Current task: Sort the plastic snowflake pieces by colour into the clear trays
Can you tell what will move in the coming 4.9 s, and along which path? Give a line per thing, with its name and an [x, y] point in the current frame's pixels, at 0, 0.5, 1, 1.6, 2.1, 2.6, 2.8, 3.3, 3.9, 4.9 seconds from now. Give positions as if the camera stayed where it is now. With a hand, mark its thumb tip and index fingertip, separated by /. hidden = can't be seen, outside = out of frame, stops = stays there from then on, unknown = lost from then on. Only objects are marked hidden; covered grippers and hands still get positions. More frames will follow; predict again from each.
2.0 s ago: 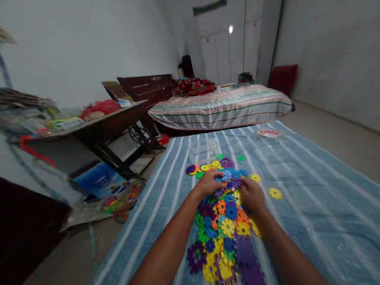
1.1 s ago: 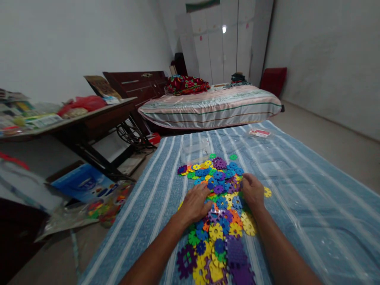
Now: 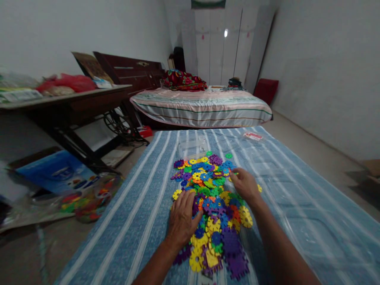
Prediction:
pile of colourful plastic snowflake pieces: [211, 207] [208, 209] [204, 204] [206, 194] [204, 193] [202, 190] stops
left hand: [199, 209]/[195, 193] [201, 198]/[200, 183] [203, 278]/[207, 232] [196, 197]/[194, 185] [191, 196]/[187, 187] [190, 197]/[186, 189] stops
right hand: [228, 173]/[228, 174] [214, 179]/[216, 179] [222, 233]/[219, 208] [225, 195]/[224, 182] [226, 219]/[226, 202] [224, 214]/[224, 200] stops

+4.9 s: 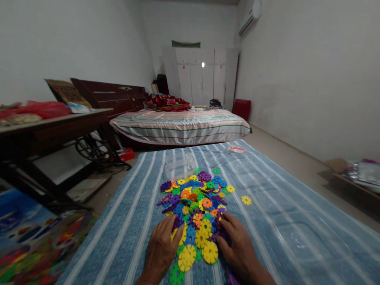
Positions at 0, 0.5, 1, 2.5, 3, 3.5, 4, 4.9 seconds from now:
left hand: [181, 228]/[178, 217] [163, 213]/[160, 209] [159, 196]/[153, 198] stops
right hand: [221, 238]/[218, 222] [221, 237]/[219, 221] [222, 237]/[219, 221] [243, 242]/[238, 235] [225, 253]/[222, 228] [223, 236]/[218, 225] [225, 230]/[220, 227] [225, 235]/[221, 234]

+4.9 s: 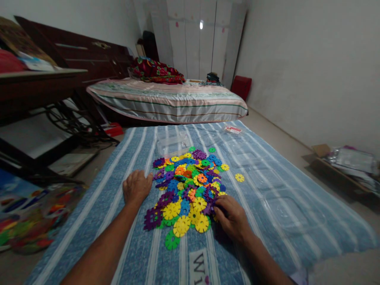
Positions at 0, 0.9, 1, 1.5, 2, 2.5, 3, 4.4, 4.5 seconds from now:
right hand: [217, 208]/[214, 207] [210, 207]/[209, 199] [210, 202]/[209, 200] [222, 171]/[224, 170] [197, 162]/[198, 159] [200, 170]/[200, 173] [221, 162]/[219, 167] [213, 167]/[213, 165] [214, 166]/[215, 165]

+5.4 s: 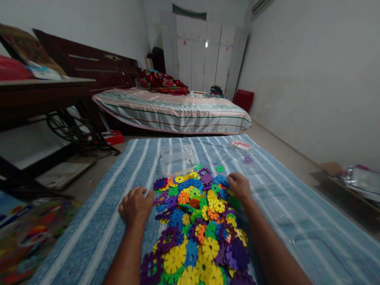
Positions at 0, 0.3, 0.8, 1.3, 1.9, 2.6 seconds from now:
purple square plastic tile: [160, 184] [160, 184] [160, 185] [163, 190] [168, 191] hidden
left hand: [149, 191]/[147, 191] [150, 192]/[148, 191] [160, 189]/[157, 182] [166, 192]/[166, 188] [166, 187]/[165, 185] [186, 178]/[183, 180]
right hand: [229, 177]/[227, 179] [223, 184]/[222, 186] [225, 178]/[224, 186] [225, 178]/[223, 186] [225, 176]/[223, 184] [225, 175]/[222, 183]

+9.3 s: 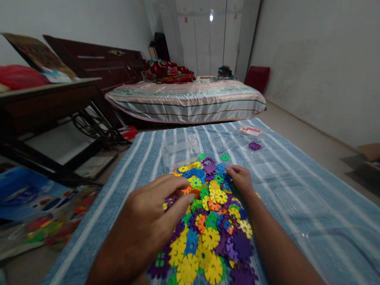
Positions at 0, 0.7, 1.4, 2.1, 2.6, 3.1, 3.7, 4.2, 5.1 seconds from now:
pile of colourful plastic snowflake pieces: [204, 215] [204, 215] [204, 215] [204, 215] [210, 218] [210, 224] [207, 219] stops
purple square window tile: [160, 261] [160, 261] [160, 261] [160, 261] [160, 261] [160, 261] [160, 261] [168, 261] [166, 214]
left hand: [183, 200]/[185, 199] [185, 196]/[188, 194] [197, 203]/[201, 196] [188, 200]/[188, 197] [204, 211]/[204, 207] [192, 219]/[193, 219] [159, 238]/[157, 239] [172, 263]/[169, 242] [166, 207]/[158, 209]

